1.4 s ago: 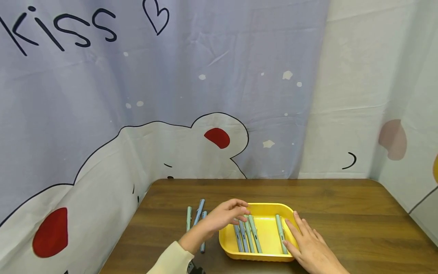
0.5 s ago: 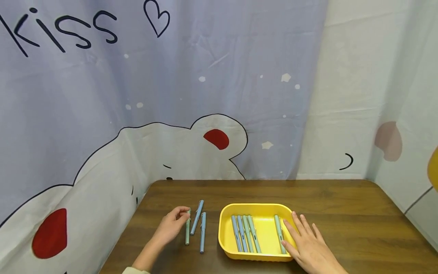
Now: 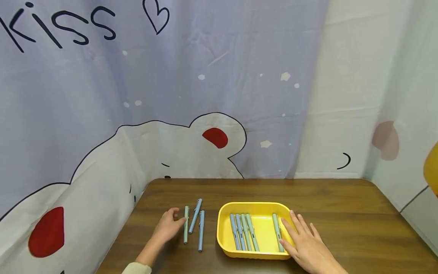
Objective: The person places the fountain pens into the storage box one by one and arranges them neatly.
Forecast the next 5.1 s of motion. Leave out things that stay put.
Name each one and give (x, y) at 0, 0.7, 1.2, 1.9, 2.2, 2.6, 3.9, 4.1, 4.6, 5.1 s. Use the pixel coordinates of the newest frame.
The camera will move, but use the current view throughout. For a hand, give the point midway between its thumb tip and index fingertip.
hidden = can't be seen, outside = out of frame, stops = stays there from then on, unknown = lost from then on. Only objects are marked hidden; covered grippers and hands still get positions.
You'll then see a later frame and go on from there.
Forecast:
light green fountain pen: (186, 225) (186, 225) (186, 220) (185, 224) (185, 221) (193, 216) (217, 217) (222, 218) (234, 220) (246, 220)
left hand: (181, 212) (184, 217) (184, 218) (184, 219) (185, 217) (194, 212) (218, 210) (222, 211) (233, 211) (245, 212)

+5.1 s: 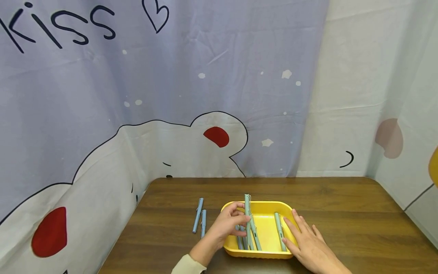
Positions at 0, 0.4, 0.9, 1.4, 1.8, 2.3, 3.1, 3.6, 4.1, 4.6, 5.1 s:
light green fountain pen: (248, 220) (254, 220) (261, 223) (267, 226) (271, 228) (273, 229) (275, 231) stops
left hand: (247, 211) (252, 211) (259, 215) (265, 218) (269, 222) (270, 223) (273, 232) (272, 226) (259, 206) (234, 199) (211, 197)

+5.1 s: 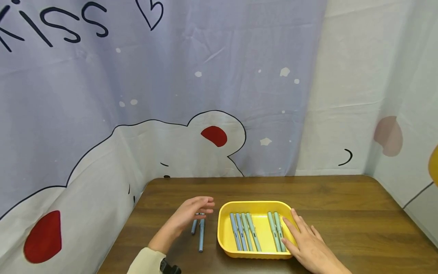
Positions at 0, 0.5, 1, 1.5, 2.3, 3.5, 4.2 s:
light blue fountain pen: (194, 224) (194, 224) (194, 224) (194, 224) (196, 216) (186, 211) (187, 211)
left hand: (209, 197) (197, 198) (191, 202) (192, 207) (194, 209) (187, 203) (191, 204)

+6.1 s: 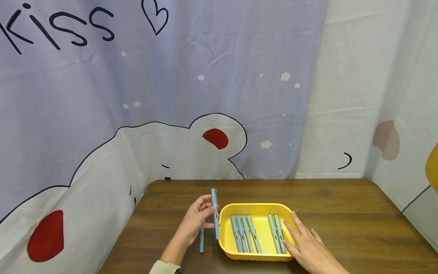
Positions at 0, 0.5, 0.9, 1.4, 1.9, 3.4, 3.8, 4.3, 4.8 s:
light blue fountain pen: (216, 214) (226, 215) (235, 217) (245, 221) (254, 223) (266, 231) (268, 233) stops
left hand: (214, 201) (224, 202) (233, 204) (243, 207) (251, 209) (263, 224) (265, 224) (266, 227) (264, 224)

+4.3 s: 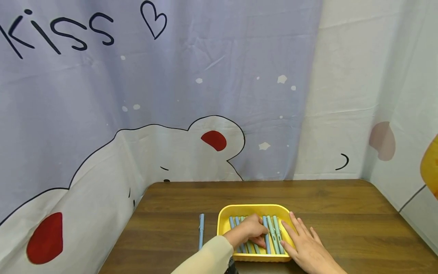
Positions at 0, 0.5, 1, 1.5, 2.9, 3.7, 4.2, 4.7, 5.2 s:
light blue fountain pen: (201, 234) (201, 234) (201, 234) (201, 234) (201, 234) (204, 231) (204, 227) (199, 228) (198, 219)
left hand: (264, 228) (262, 225) (254, 213) (228, 205) (202, 219) (202, 224) (196, 227) (195, 221) (196, 212)

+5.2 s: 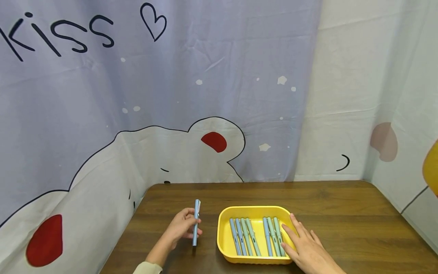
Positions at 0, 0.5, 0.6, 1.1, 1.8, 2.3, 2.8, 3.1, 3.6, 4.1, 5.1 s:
light blue fountain pen: (196, 222) (201, 221) (202, 221) (209, 225) (225, 223) (238, 223) (250, 226) (253, 226) (256, 231) (258, 232) (262, 235)
left hand: (196, 214) (201, 210) (202, 210) (210, 215) (224, 213) (237, 213) (249, 218) (252, 220) (254, 225) (257, 229) (258, 225)

